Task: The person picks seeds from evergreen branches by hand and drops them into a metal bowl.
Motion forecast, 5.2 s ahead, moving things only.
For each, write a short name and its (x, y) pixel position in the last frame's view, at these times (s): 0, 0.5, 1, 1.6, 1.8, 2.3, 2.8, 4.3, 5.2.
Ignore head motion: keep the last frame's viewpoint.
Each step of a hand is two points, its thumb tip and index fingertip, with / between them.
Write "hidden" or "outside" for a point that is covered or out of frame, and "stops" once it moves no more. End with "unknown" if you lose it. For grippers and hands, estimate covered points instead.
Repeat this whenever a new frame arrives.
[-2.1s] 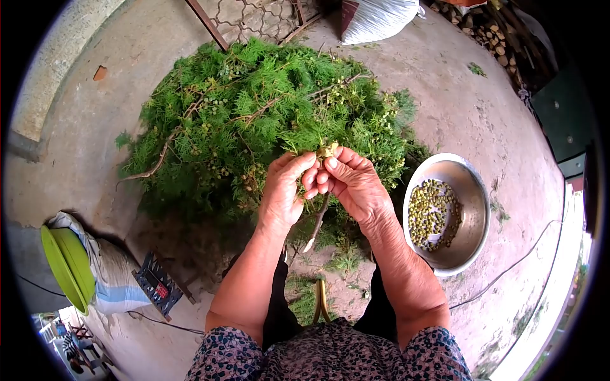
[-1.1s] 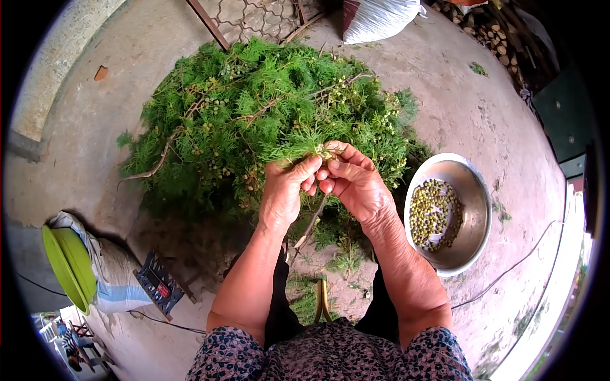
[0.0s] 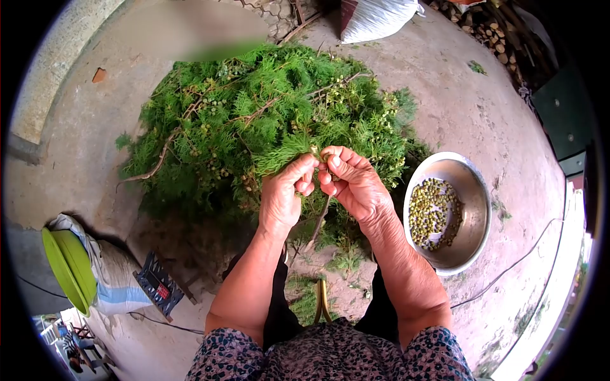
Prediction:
evergreen branch with seeds and a pale cut end: (309, 157) (309, 161) (324, 177) (324, 178) (323, 179) (328, 151) (304, 150) (339, 159) (343, 163)
left hand: (304, 155)/(312, 164) (323, 166)/(320, 164) (305, 151)/(309, 156) (296, 140)/(307, 144) (304, 144)/(310, 141) (310, 166)/(316, 173) (299, 155)/(300, 141) (340, 172)/(342, 170) (343, 177)/(347, 180)
right hand: (335, 154)/(325, 153) (330, 151)/(323, 155) (426, 171)/(432, 172) (336, 197)/(338, 206) (313, 199)/(311, 206) (374, 148)/(365, 149) (343, 169)/(331, 180) (365, 155)/(357, 164) (387, 145)/(375, 154)

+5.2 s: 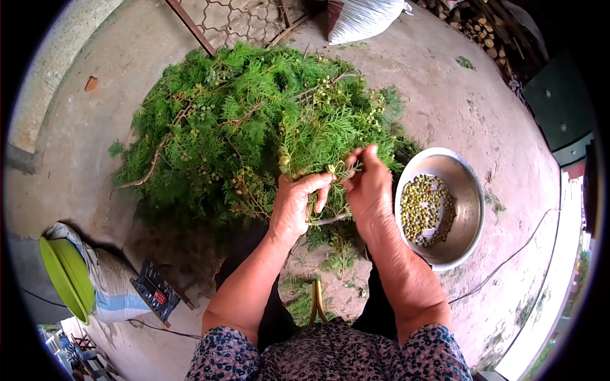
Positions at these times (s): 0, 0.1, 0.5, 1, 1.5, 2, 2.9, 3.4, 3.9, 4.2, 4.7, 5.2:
evergreen branch with seeds and a pale cut end: (325, 160) (323, 159) (316, 157) (314, 158) (313, 160) (314, 161) (317, 164) (316, 164) (321, 166) (321, 167) (317, 166) (323, 165)
left hand: (326, 174)/(330, 177) (326, 174)/(329, 176) (325, 174)/(324, 164) (323, 165)/(325, 163) (306, 173)/(306, 165) (312, 179)/(308, 169) (311, 181)/(309, 173) (310, 176)/(315, 175) (321, 181)/(319, 178) (314, 183)/(312, 175) (314, 179)/(316, 175) (323, 185)/(320, 179)
right hand: (370, 142)/(358, 150) (374, 136)/(364, 140) (326, 163)/(331, 166) (376, 137)/(367, 137) (325, 165)/(326, 170) (315, 172)/(319, 171) (324, 165)/(325, 178) (338, 163)/(333, 170) (367, 150)/(352, 152) (341, 164)/(337, 167) (343, 157)/(332, 170) (344, 154)/(339, 161)

